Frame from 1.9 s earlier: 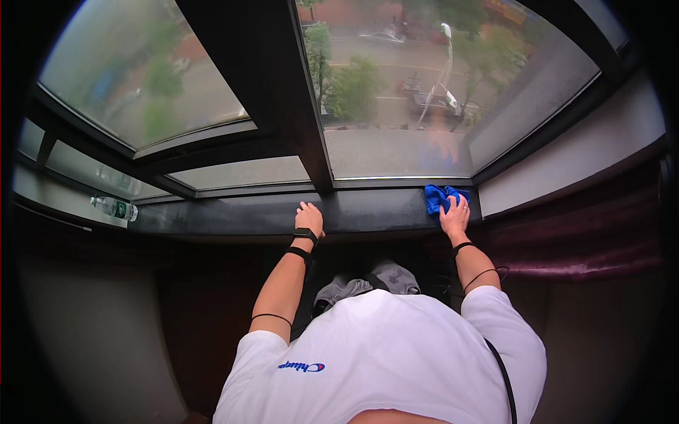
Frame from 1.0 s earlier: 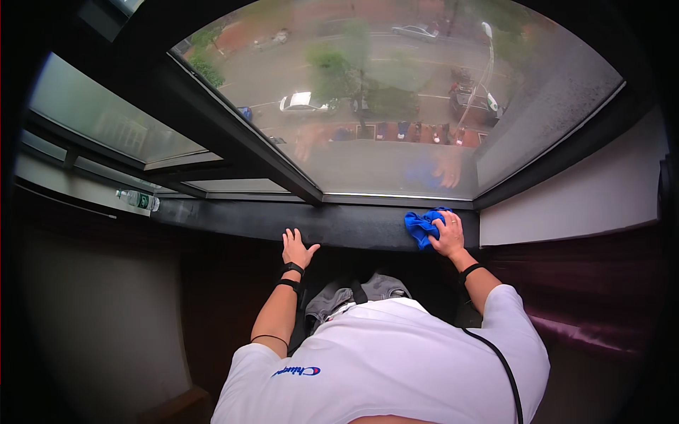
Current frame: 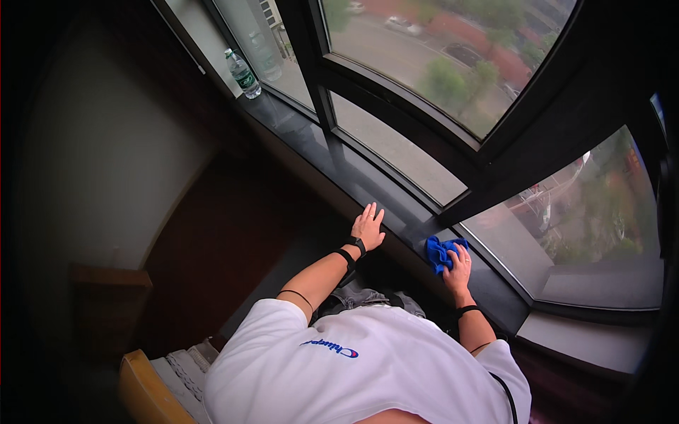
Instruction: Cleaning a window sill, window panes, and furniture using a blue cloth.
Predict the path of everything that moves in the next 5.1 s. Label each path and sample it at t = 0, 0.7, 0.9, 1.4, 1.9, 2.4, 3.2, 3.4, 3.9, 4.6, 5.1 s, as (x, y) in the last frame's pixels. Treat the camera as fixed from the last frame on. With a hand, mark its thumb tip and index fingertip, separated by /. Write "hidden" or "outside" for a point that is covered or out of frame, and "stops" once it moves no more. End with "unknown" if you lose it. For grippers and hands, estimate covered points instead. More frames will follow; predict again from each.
blue cleaning cloth: (443, 252) (379, 204) (371, 195) (372, 191) (361, 184) (333, 157) (452, 73) (479, 93) (594, 168) (586, 236) (627, 288)
left hand: (383, 233)/(381, 210) (367, 222)/(362, 199) (363, 219)/(358, 202) (362, 214)/(355, 202) (335, 183)/(322, 157) (329, 183)/(325, 165) (324, 179)/(324, 156) (320, 179)/(320, 155) (313, 170)/(312, 162) (316, 175)/(318, 146) (315, 168)/(315, 150)
right hand: (446, 265)/(448, 252) (381, 216)/(381, 199) (369, 209)/(370, 192) (369, 207)/(370, 192) (363, 199)/(363, 184) (334, 167)/(330, 154) (451, 97)/(444, 70) (473, 123)/(473, 95) (577, 169)/(597, 171) (574, 227)/(589, 234) (630, 278)/(633, 282)

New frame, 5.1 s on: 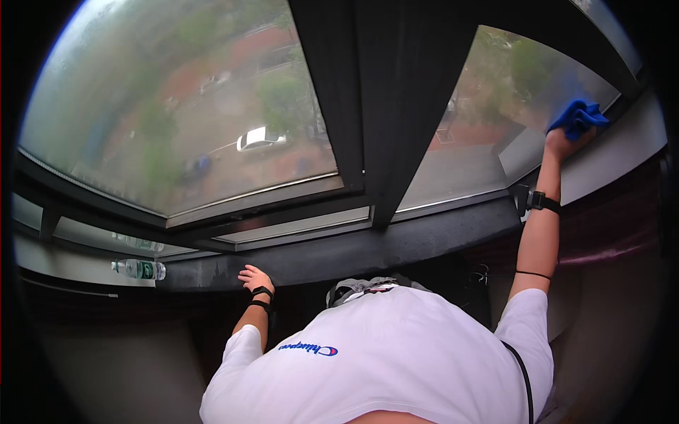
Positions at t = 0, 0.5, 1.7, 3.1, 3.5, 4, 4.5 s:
blue cleaning cloth: (577, 118) (490, 127) (483, 144) (559, 137) (516, 145) (518, 170) (408, 181)
left hand: (258, 278)/(245, 266) (265, 279)/(249, 265) (271, 270)/(257, 257) (380, 154)/(383, 136) (380, 155)/(387, 139) (380, 157)/(386, 139) (390, 158)/(403, 140)
right hand: (572, 108)/(578, 108) (471, 130)/(491, 120) (462, 142)/(482, 131) (543, 132)/(559, 132) (499, 156)/(512, 152) (500, 165)/(517, 163) (405, 197)/(399, 196)

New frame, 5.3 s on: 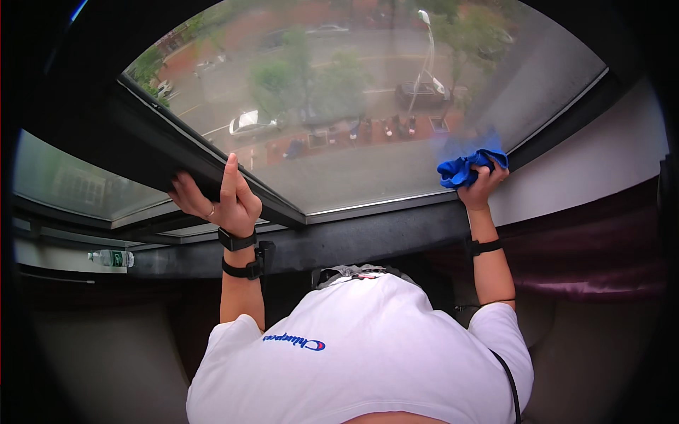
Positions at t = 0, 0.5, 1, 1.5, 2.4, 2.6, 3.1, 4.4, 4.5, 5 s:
blue cleaning cloth: (470, 167) (378, 181) (483, 88) (433, 135) (514, 100) (383, 153) (482, 159) (341, 200) (348, 204) (480, 170)
left hand: (231, 171)/(236, 156) (239, 174)/(245, 158) (243, 170)/(252, 153) (243, 175)/(249, 160) (231, 172)/(234, 162) (228, 176)/(231, 166) (232, 177)/(236, 167) (270, 193)/(276, 185) (272, 194)/(278, 185) (271, 186)/(268, 189)
right hand: (458, 168)/(472, 165) (367, 195)/(365, 190) (454, 99)/(510, 68) (421, 139)/(437, 118) (498, 110)/(521, 100) (376, 161)/(377, 148) (453, 158)/(480, 152) (329, 223)/(323, 220) (342, 223)/(337, 220) (475, 168)/(484, 169)

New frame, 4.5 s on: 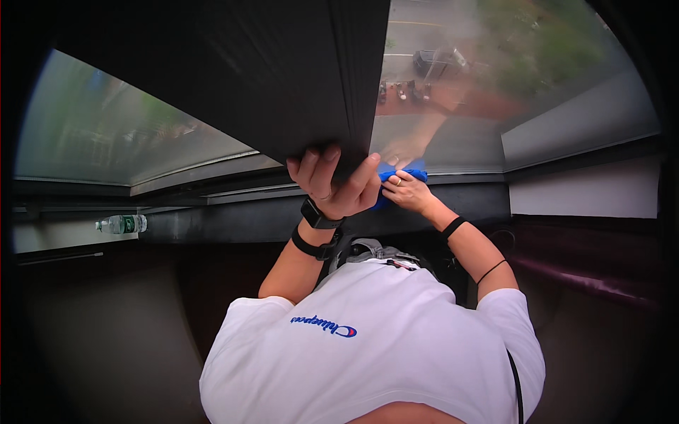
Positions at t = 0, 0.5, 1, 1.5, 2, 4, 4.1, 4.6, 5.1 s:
blue cleaning cloth: (401, 176) (533, 169) (495, 153) (439, 181) (504, 177) (576, 161) (522, 169) (589, 138) (433, 141)
left hand: (367, 169)/(381, 161) (356, 157)/(359, 162) (352, 142)/(353, 144) (322, 149)/(317, 148) (326, 149)/(321, 148) (340, 162)/(340, 165) (340, 163)/(340, 165) (357, 158)/(362, 159) (380, 152)/(385, 157)
right hand: (393, 194)/(388, 191) (529, 166)/(537, 169) (476, 157)/(489, 157) (433, 193)/(430, 194) (499, 178)/(507, 178) (574, 162)/(584, 158) (516, 164)/(528, 158) (603, 155)/(607, 128) (427, 157)/(418, 140)

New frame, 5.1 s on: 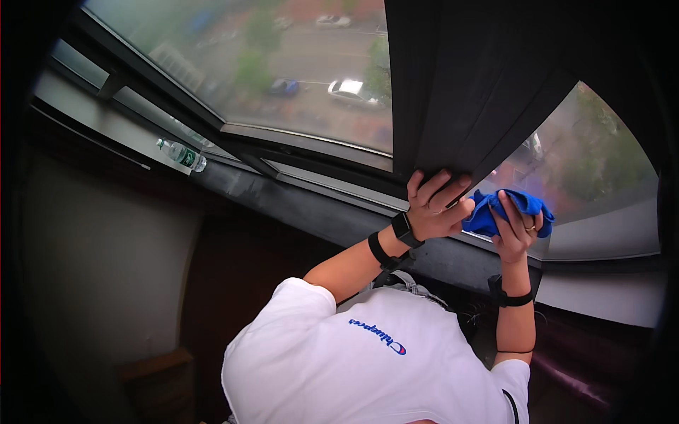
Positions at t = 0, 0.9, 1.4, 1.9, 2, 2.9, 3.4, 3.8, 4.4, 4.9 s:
blue cleaning cloth: (506, 213) (487, 267) (485, 315) (416, 409) (413, 410) (500, 401) (493, 401) (537, 391) (557, 362) (500, 391)
left hand: (462, 204)/(464, 210) (400, 262)/(411, 234) (430, 269)/(443, 242) (477, 261)/(494, 234) (480, 261)/(497, 237) (496, 302)/(499, 285) (471, 388)/(472, 375) (479, 386)/(474, 376) (485, 388)/(481, 378) (501, 359)/(491, 354)
right hand: (496, 225)/(494, 208) (482, 271)/(487, 259) (488, 320)/(490, 313) (422, 411)/(419, 411) (418, 412)/(415, 413) (498, 405)/(503, 403) (492, 403)/(497, 396) (533, 394)/(543, 387) (555, 364)/(563, 357) (491, 396)/(501, 387)

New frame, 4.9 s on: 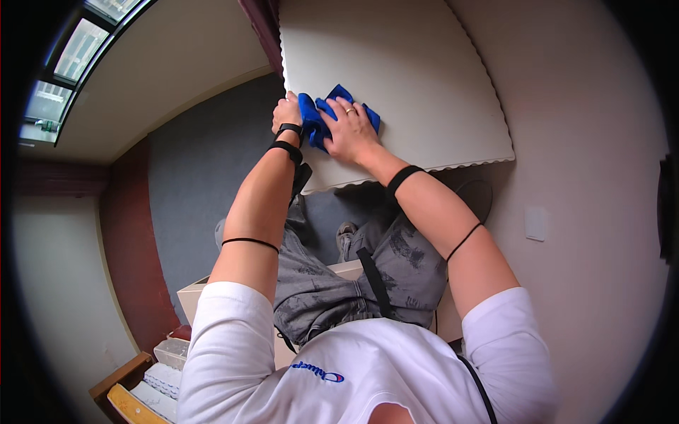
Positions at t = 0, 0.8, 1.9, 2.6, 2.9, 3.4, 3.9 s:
blue cleaning cloth: (334, 118) (413, 69) (340, 126) (485, 103) (355, 124) (498, 126) (499, 127)
right hand: (330, 136)/(323, 109) (401, 78)/(410, 56) (331, 142)/(336, 107) (474, 104)/(491, 93) (348, 138)/(350, 105) (489, 133)/(499, 119) (496, 134)/(508, 123)

